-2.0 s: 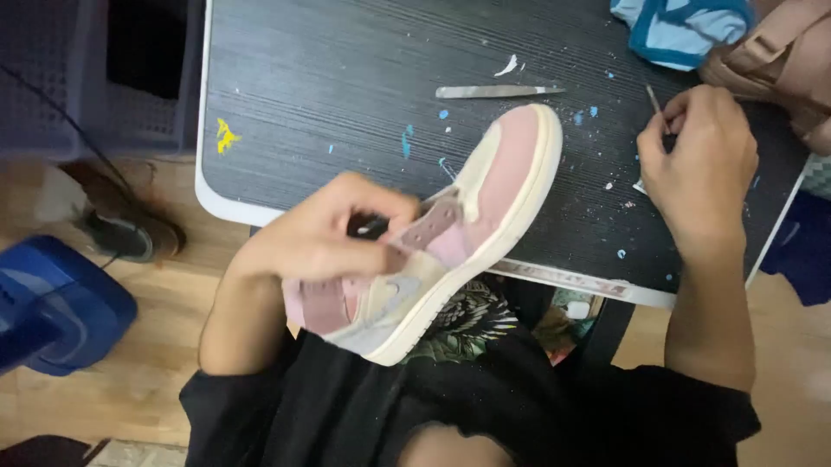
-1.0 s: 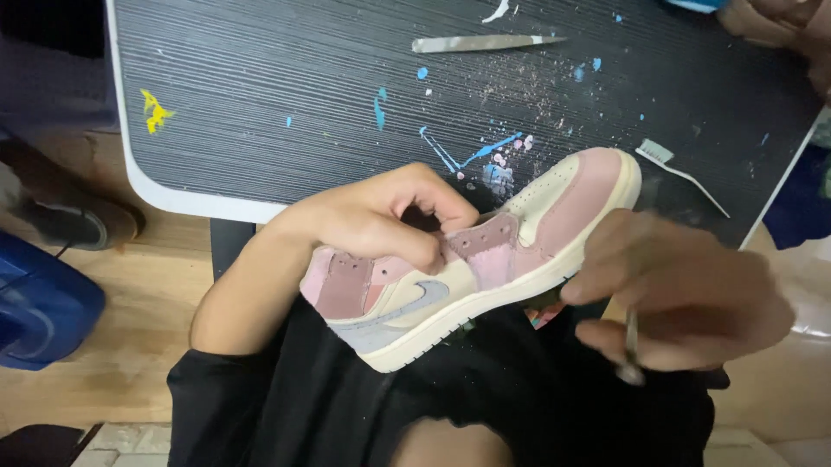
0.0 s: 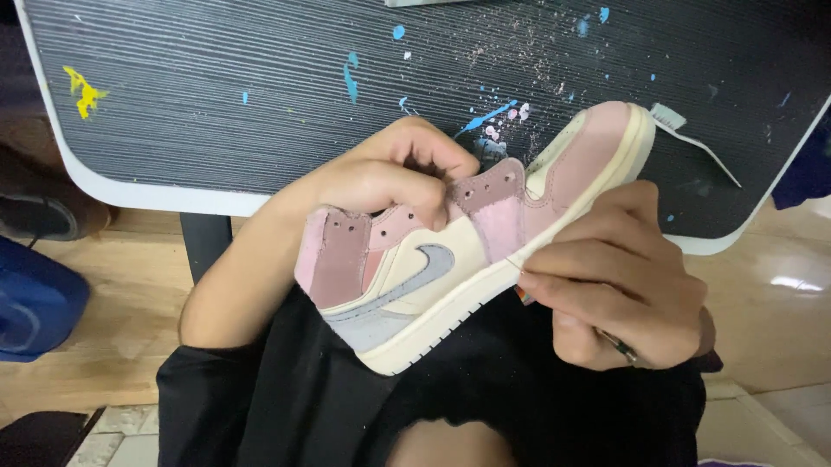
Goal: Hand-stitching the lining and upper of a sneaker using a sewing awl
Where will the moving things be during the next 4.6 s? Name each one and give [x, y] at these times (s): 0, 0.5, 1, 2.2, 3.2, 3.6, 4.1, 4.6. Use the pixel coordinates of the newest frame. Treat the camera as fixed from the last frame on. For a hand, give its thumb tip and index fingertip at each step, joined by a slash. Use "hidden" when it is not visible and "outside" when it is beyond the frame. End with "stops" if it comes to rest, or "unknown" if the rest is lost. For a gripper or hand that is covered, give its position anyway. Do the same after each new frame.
pink and cream high-top sneaker: [470, 246] [473, 252] [480, 260] [518, 170] [432, 171] [484, 193] [505, 220] [495, 212]
metal sewing awl: [578, 315] [600, 289] [607, 303] [667, 248] [483, 292] [470, 318] [604, 307] [595, 264]
left hand: [444, 228]/[410, 202] [448, 240]/[421, 223] [474, 247]/[438, 242] [477, 216]/[439, 247] [367, 138]/[369, 141] [469, 242]/[423, 169] [479, 249]/[462, 185] [509, 212]/[461, 169]
right hand: [556, 299]/[519, 282] [571, 244]/[553, 265] [582, 261]/[559, 276] [638, 214]/[642, 192] [471, 350]/[424, 305] [437, 357]/[418, 322] [575, 298]/[625, 286] [544, 242]/[561, 259]

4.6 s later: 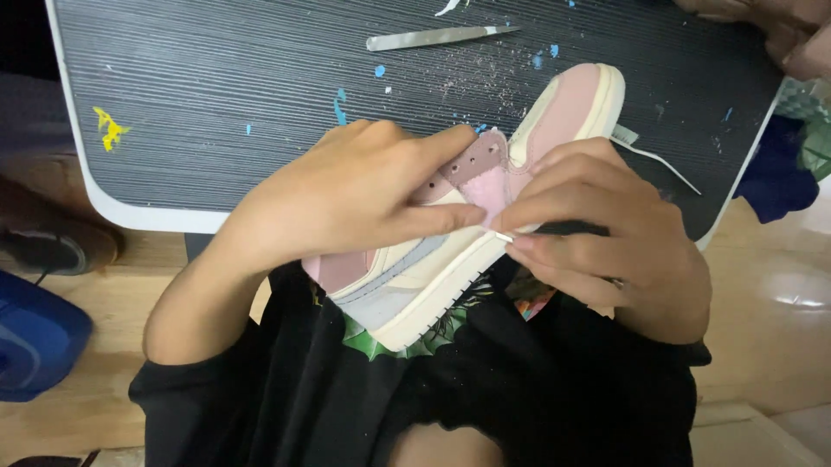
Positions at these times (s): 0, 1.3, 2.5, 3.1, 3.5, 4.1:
pink and cream high-top sneaker: [467, 218] [463, 182] [486, 198] [504, 185] [519, 199] [533, 182]
metal sewing awl: [552, 256] [535, 195] [565, 235] [550, 268] [576, 262] [573, 247]
left hand: [478, 217]/[436, 183] [483, 196]/[538, 100] [477, 220]/[518, 132] [484, 229]/[450, 198] [508, 241]/[493, 216] [512, 222]/[502, 204]
right hand: [508, 240]/[522, 252] [475, 220]/[510, 195] [548, 262]/[571, 234] [517, 262]/[539, 255] [552, 250]/[565, 260] [560, 235]/[570, 251]

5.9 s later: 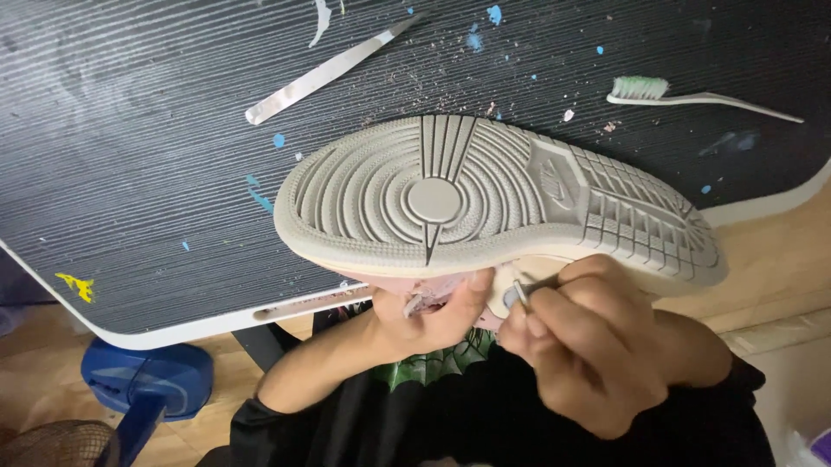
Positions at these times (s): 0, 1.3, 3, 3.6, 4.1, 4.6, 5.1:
left hand: [458, 242]/[486, 255] [465, 230]/[478, 232] [478, 262]/[485, 255] [471, 256]/[479, 250] [469, 258]/[491, 245] [461, 241]/[492, 251] [461, 236]/[488, 246]

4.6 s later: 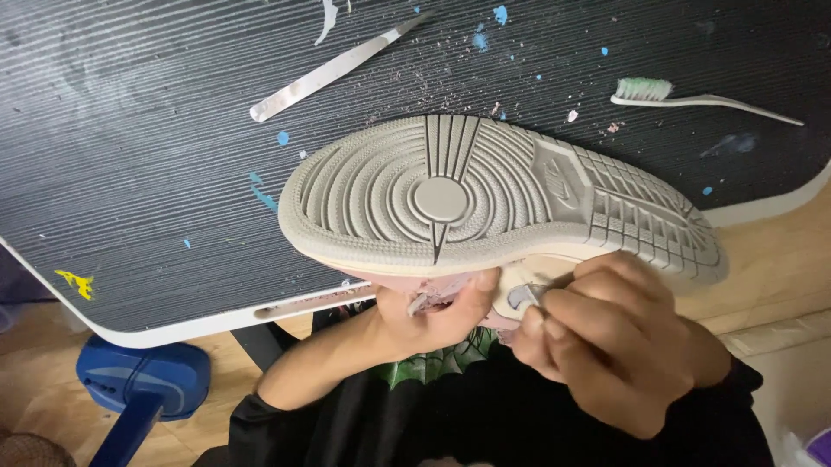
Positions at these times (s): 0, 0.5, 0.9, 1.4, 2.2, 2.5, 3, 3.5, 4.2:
metal sewing awl: [552, 324] [544, 325] [546, 322] [542, 323] [533, 327] [543, 327] [545, 329] [553, 328] [553, 327]
left hand: [460, 242]/[490, 253] [459, 238]/[486, 247] [486, 260]/[494, 230] [477, 265]/[490, 252] [455, 232]/[465, 235] [452, 238]/[484, 250] [439, 232]/[453, 236] [465, 254]/[493, 259] [449, 222]/[488, 246]

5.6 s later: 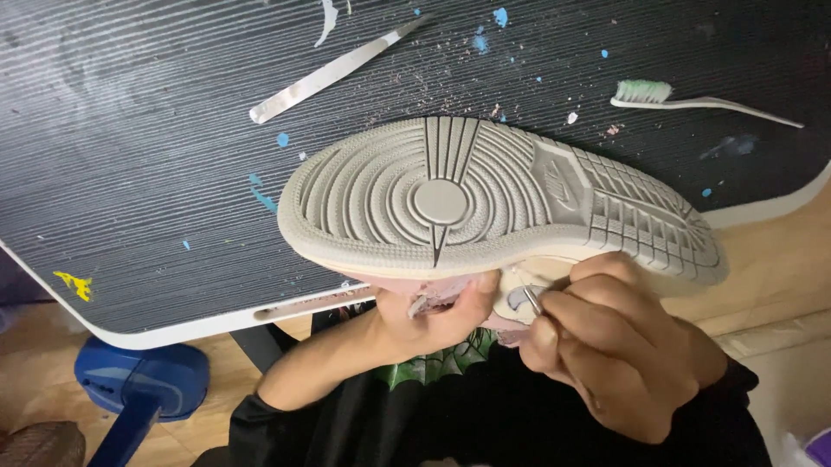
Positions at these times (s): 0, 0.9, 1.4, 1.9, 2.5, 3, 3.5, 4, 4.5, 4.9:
left hand: [447, 229]/[479, 242] [442, 217]/[481, 245] [450, 219]/[491, 243] [436, 219]/[485, 244] [438, 220]/[483, 244] [451, 232]/[485, 249] [451, 234]/[486, 251] [466, 247]/[481, 245] [445, 233]/[483, 249] [446, 224]/[490, 249]
right hand: [544, 312]/[562, 347] [547, 314]/[571, 354] [548, 307]/[566, 352] [546, 316]/[571, 361] [547, 320]/[560, 349] [550, 312]/[562, 350] [553, 314]/[568, 353] [553, 314]/[563, 349] [555, 315]/[569, 348] [562, 313]/[568, 351]

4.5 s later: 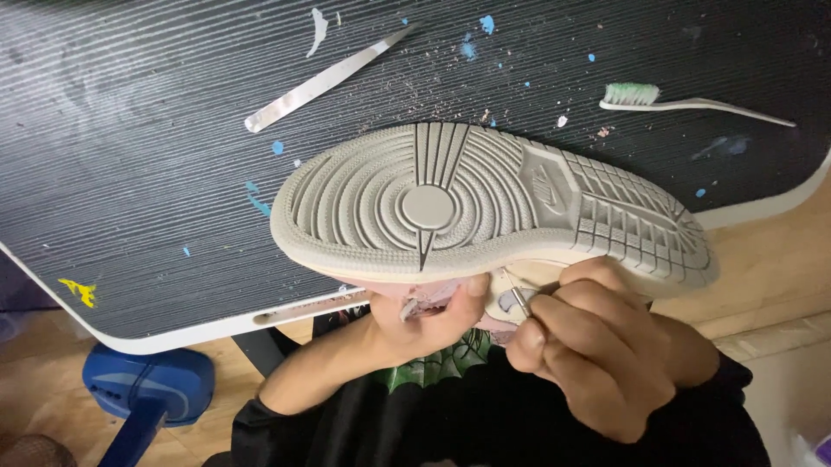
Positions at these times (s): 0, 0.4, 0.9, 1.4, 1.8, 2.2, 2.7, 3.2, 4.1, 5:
metal sewing awl: [539, 328] [544, 325] [544, 327] [543, 331] [539, 331] [543, 326] [539, 328] [546, 330] [554, 338] [549, 331]
right hand: [542, 316]/[557, 349] [549, 314]/[557, 352] [540, 315]/[554, 351] [541, 318]/[556, 350] [544, 315]/[558, 358] [536, 314]/[560, 349] [539, 311]/[556, 352] [546, 308]/[567, 366] [547, 308]/[571, 374] [548, 310]/[572, 358]

